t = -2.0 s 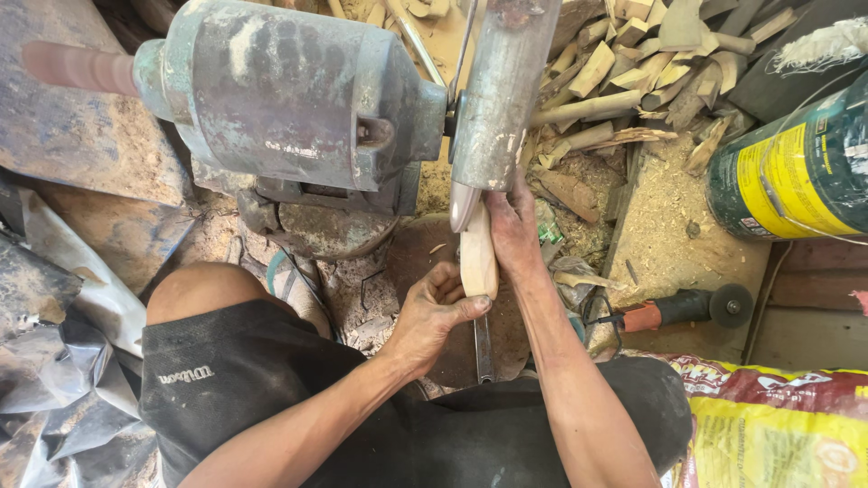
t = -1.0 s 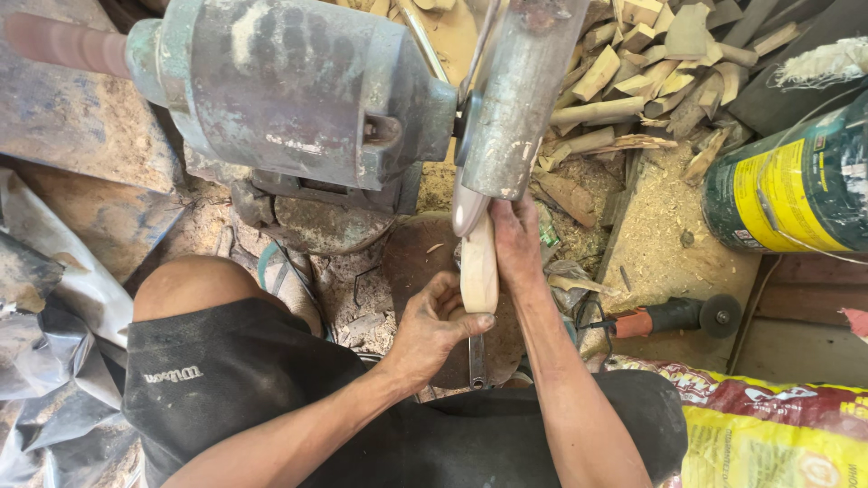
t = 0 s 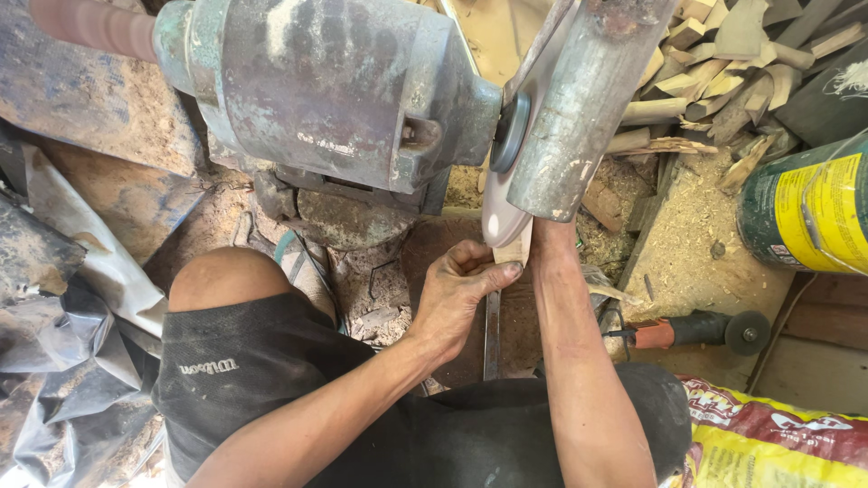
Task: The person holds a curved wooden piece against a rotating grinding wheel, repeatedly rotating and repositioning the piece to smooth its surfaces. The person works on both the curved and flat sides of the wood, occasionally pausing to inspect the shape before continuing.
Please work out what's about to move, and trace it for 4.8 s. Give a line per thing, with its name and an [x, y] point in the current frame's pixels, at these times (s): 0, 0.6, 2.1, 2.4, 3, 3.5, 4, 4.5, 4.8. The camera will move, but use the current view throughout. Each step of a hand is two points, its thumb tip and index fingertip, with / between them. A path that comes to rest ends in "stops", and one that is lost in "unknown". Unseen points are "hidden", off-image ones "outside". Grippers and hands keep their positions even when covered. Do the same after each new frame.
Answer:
curved pale wooden piece: [514, 245] [526, 254] [518, 246] [534, 245] [529, 292] [519, 266] [520, 252] stops
left hand: [516, 273]/[506, 255] [532, 300]/[518, 254] [521, 267]/[519, 240] [510, 294]/[505, 263] [501, 293]/[509, 240] [501, 286]/[494, 230] [506, 278]/[499, 219] [522, 273]/[511, 227] [529, 278]/[514, 248]
right hand: [537, 108]/[537, 94] [551, 191]/[530, 191] [531, 163]/[519, 161] [540, 185]/[525, 181] [539, 246]/[518, 255] [551, 250]/[527, 239] [548, 244]/[535, 220] [547, 237]/[538, 216] [547, 236]/[538, 218]

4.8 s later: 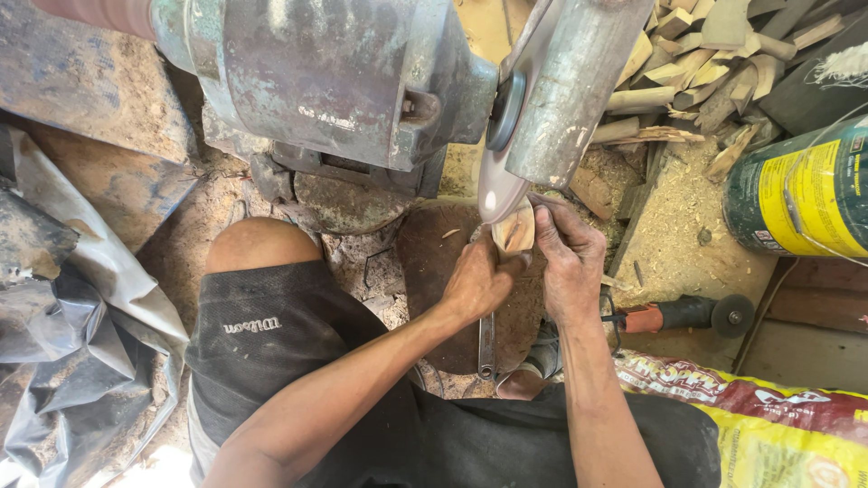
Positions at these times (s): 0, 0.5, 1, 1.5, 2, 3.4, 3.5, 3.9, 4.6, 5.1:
curved pale wooden piece: [513, 232] [513, 230] [508, 237] [509, 250] [523, 243] [489, 235] [489, 235] [489, 242] [493, 242] [493, 226]
left hand: [520, 259]/[504, 232] [518, 272]/[510, 251] [518, 284]/[510, 274] [517, 296]/[506, 301] [512, 297]/[485, 246] [493, 270]/[490, 267] [492, 271]/[490, 264] [488, 290]/[487, 279] [490, 290]/[460, 264] [492, 266]/[477, 260]
right hand: [536, 214]/[527, 198] [535, 208]/[524, 196] [534, 206]/[524, 201] [541, 213]/[528, 209] [572, 249]/[554, 224] [526, 209]/[525, 183] [525, 210]/[525, 183] [518, 229]/[521, 195] [531, 245]/[535, 198] [527, 214]/[530, 180]

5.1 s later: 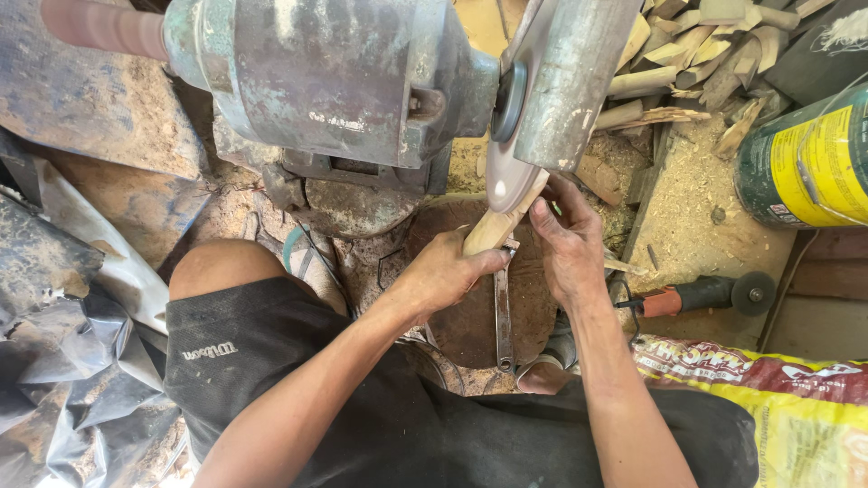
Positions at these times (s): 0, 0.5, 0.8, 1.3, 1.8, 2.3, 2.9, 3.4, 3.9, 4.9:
curved pale wooden piece: [502, 221] [496, 223] [495, 230] [498, 247] [503, 255] [507, 258] [508, 226] [506, 223] [503, 226] [512, 221]
left hand: [503, 260]/[488, 256] [498, 264]/[491, 256] [500, 271]/[495, 251] [479, 299]/[456, 268] [464, 301]/[453, 260] [480, 298]/[470, 245] [475, 250]/[467, 206] [480, 249]/[470, 201] [475, 252]/[468, 205] [484, 253]/[469, 203]
right hand: [535, 206]/[536, 172] [529, 210]/[533, 176] [524, 214]/[529, 179] [537, 265]/[539, 216] [539, 288]/[549, 227] [532, 255]/[544, 215] [534, 245]/[549, 185] [524, 243]/[544, 183] [520, 245]/[538, 187] [534, 231]/[544, 177]

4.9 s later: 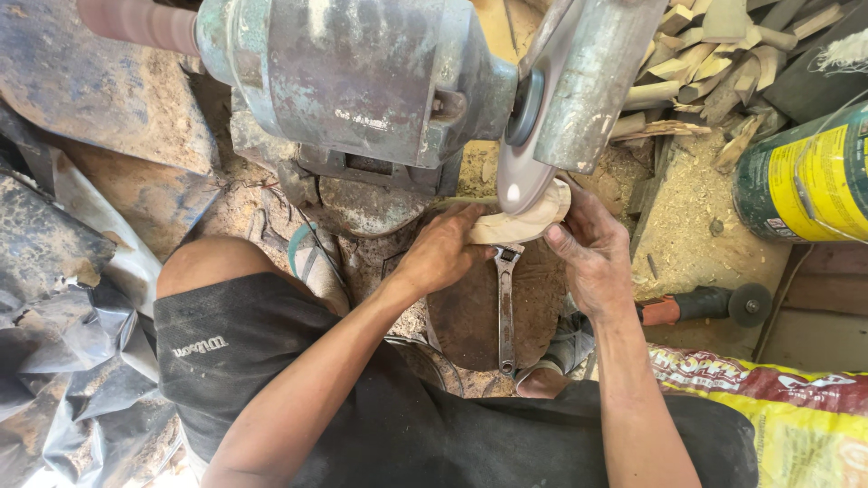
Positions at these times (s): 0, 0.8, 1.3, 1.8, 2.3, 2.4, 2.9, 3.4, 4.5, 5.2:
curved pale wooden piece: [521, 222] [512, 227] [506, 254] [515, 230] [518, 223] [518, 222] [511, 231] [512, 241] [504, 223] [498, 225]
left hand: [492, 253]/[478, 204] [483, 257]/[479, 212] [476, 278]/[466, 226] [489, 263]/[475, 217] [499, 254]/[484, 207] [496, 256]/[482, 209] [490, 264]/[476, 214] [490, 268]/[472, 235] [480, 229]/[468, 217] [474, 229]/[464, 220]
right hand: [544, 232]/[555, 180] [534, 240]/[548, 190] [557, 257]/[559, 215] [555, 231]/[555, 189] [548, 218]/[561, 175] [545, 221]/[559, 177] [538, 236]/[554, 193] [564, 232]/[560, 198] [547, 215]/[552, 183] [538, 223]/[544, 189]

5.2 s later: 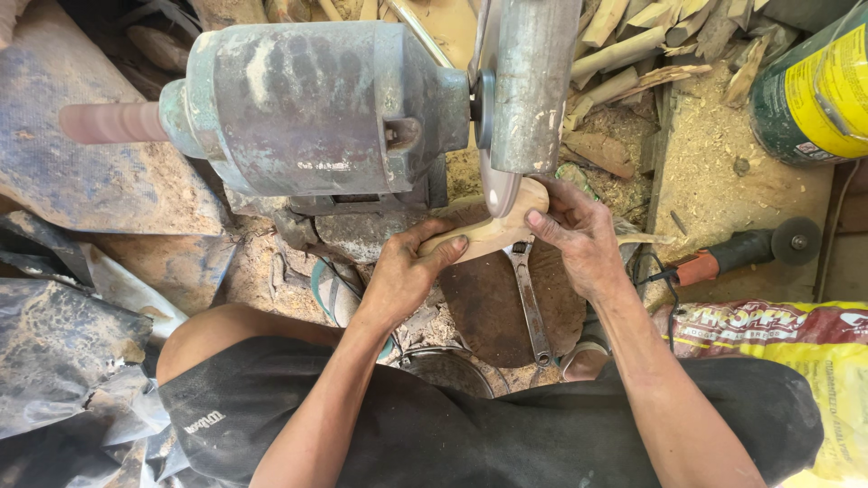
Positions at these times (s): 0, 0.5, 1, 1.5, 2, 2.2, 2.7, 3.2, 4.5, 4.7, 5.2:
curved pale wooden piece: [490, 230] [492, 242] [498, 226] [496, 226] [494, 229] [490, 230] [482, 243] [455, 282] [497, 302] [498, 300] [498, 256]
left hand: [464, 242]/[456, 232] [465, 258]/[460, 248] [474, 244]/[463, 229] [471, 239]/[466, 229] [466, 241]/[462, 233] [463, 241]/[462, 232] [452, 247]/[453, 241] [416, 223]/[427, 212] [476, 299]/[502, 272] [482, 296]/[495, 267] [486, 257]/[484, 235]
right hand: [527, 219]/[529, 181] [530, 235]/[531, 197] [541, 208]/[538, 171] [537, 206]/[535, 170] [529, 217]/[531, 182] [526, 218]/[530, 181] [521, 243]/[525, 207] [483, 339]/[468, 306] [536, 288]/[506, 287] [549, 287]/[512, 289] [560, 248]/[551, 217]

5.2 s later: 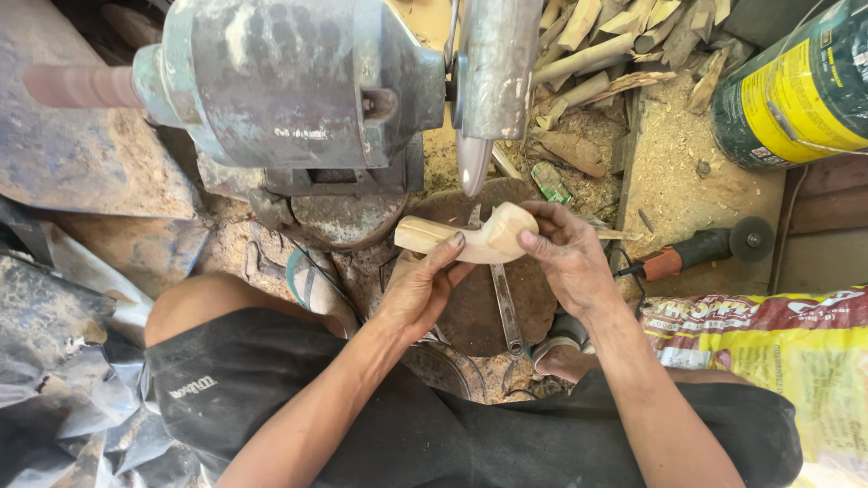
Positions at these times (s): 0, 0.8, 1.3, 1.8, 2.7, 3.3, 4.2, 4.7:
curved pale wooden piece: [468, 243] [466, 210] [464, 210] [463, 211] [454, 219] [466, 215] [458, 214] [451, 218]
left hand: [455, 241]/[456, 223] [457, 218]/[460, 207] [454, 219]/[458, 208] [450, 220]/[455, 213] [438, 222]/[441, 213] [459, 227]/[451, 204] [442, 215]/[445, 207] [436, 217]/[438, 209]
right hand: [526, 234]/[520, 208] [513, 194]/[511, 165] [508, 197]/[507, 167] [505, 202]/[504, 171] [492, 217]/[497, 186] [511, 219]/[512, 183] [494, 213]/[497, 179] [487, 228]/[492, 196]

